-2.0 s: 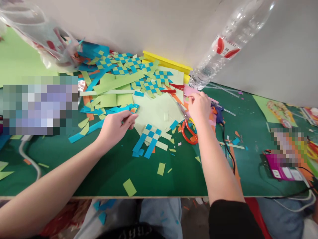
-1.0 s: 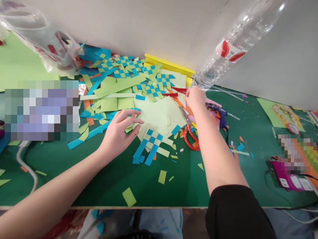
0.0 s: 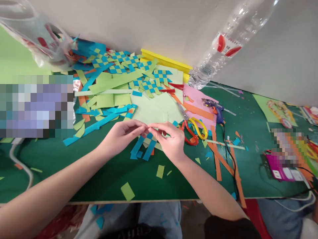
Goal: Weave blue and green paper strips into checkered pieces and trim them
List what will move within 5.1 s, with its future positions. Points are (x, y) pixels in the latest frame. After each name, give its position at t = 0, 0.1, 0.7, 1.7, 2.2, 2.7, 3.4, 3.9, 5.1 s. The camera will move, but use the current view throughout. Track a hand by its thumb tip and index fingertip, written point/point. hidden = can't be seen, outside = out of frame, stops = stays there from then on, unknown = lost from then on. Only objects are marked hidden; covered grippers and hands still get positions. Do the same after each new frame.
left hand: (146, 128)/(147, 133) (147, 129)/(148, 134) (149, 134)/(149, 134) stops
right hand: (151, 129)/(148, 127) (152, 131)/(148, 128) (153, 137)/(150, 128) (154, 136)/(151, 127) (152, 136)/(150, 132) stops

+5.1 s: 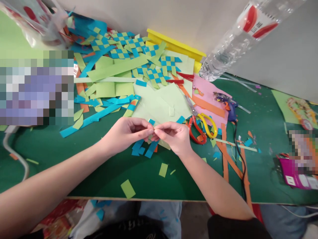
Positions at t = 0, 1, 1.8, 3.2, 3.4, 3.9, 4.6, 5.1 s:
left hand: (155, 131)/(154, 134) (155, 131)/(154, 135) (155, 133)/(154, 136) (155, 132)/(154, 136) (155, 132)/(153, 136) (155, 131)/(154, 135) (156, 131)/(155, 135) (151, 126)/(148, 129)
right hand: (155, 132)/(156, 130) (156, 132)/(156, 131) (155, 133)/(156, 131) (156, 133)/(155, 130) (155, 135)/(155, 131) (155, 133)/(154, 130) (156, 134)/(155, 132) (172, 117)/(168, 118)

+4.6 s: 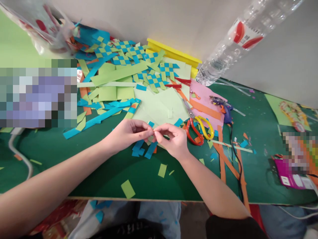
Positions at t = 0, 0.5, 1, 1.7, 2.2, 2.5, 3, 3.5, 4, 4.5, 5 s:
left hand: (156, 133)/(154, 136) (150, 128)/(148, 130) (146, 125)/(145, 127) (145, 124)/(144, 126) (146, 126)/(144, 126) (146, 127)/(145, 126) (146, 127)/(145, 126) (146, 127)/(146, 126) (143, 127)/(144, 126) (144, 128)/(143, 129) (143, 128)/(143, 130)
right hand: (155, 135)/(154, 133) (171, 119)/(167, 120) (163, 124)/(162, 125) (148, 138)/(150, 129) (147, 140)/(148, 126) (147, 139)/(147, 126) (147, 139)/(147, 126) (147, 140)/(147, 128) stops

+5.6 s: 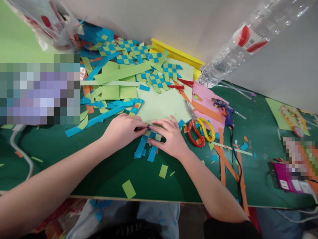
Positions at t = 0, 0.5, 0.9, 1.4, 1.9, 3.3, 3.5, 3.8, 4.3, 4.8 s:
small blue and green woven paper piece: (151, 137) (151, 138) (151, 138) (152, 138) (152, 140) (153, 138) (153, 138) (154, 137) (154, 138) (155, 131)
left hand: (146, 128)/(145, 129) (147, 128)/(143, 129) (145, 128)/(142, 131) (144, 127)/(142, 132) (149, 130)/(142, 132) (151, 132)/(150, 125) (150, 127)/(151, 120) (151, 128)/(151, 119) (151, 128)/(151, 119) (133, 108)/(133, 104)
right hand: (149, 140)/(149, 128) (149, 140)/(149, 129) (148, 141)/(149, 130) (148, 141)/(149, 131) (149, 141)/(149, 130) (161, 129)/(160, 130) (161, 129)/(161, 130) (161, 129)/(160, 130) (160, 130)/(159, 130) (166, 124)/(164, 124)

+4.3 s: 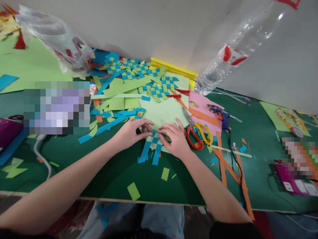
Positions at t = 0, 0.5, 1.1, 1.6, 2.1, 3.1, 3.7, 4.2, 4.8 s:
small blue and green woven paper piece: (155, 142) (156, 136) (158, 134) (153, 131) (144, 118) (140, 115) (141, 115) (145, 118) (144, 118)
scissors with red and yellow handles: (194, 127) (194, 127) (194, 127) (194, 127) (194, 126) (195, 119) (181, 129) stops
left hand: (153, 133)/(152, 125) (136, 117)/(136, 113) (124, 109)/(129, 105) (151, 128)/(149, 127) (142, 115)/(140, 118) (141, 116)/(140, 114) (141, 115)/(140, 112) (144, 118)/(143, 116) (144, 118)/(140, 116)
right hand: (161, 135)/(159, 135) (166, 129)/(164, 130) (168, 126)/(166, 125) (170, 125)/(170, 120) (195, 128)/(203, 123) (189, 130)/(199, 119) (180, 135)/(182, 125) (179, 137)/(180, 127) (180, 136)/(181, 129)

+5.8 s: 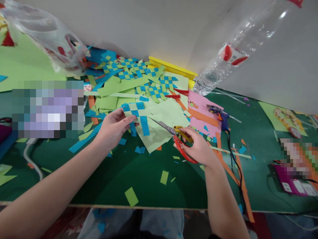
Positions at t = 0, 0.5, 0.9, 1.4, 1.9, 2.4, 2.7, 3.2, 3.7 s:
small blue and green woven paper piece: (137, 115) (138, 116) (136, 115) (132, 111) (138, 116) (138, 116) (139, 117) (135, 113) (142, 120)
scissors with red and yellow handles: (177, 135) (177, 135) (177, 134) (176, 135) (173, 139) (172, 139) (173, 139) (174, 138) (167, 141)
left hand: (136, 116)/(135, 111) (138, 117)/(136, 112) (135, 115)/(135, 110) (132, 111)/(130, 108) (136, 114)/(136, 110) (137, 115)/(137, 111) (138, 115)/(137, 111) (136, 114)/(133, 111) (142, 121)/(140, 115)
right hand: (176, 142)/(177, 131) (176, 143)/(176, 134) (178, 142)/(177, 134) (177, 144)/(177, 130) (172, 149)/(172, 134) (172, 148)/(172, 136) (175, 148)/(173, 137) (174, 147)/(174, 132) (169, 151)/(168, 137)

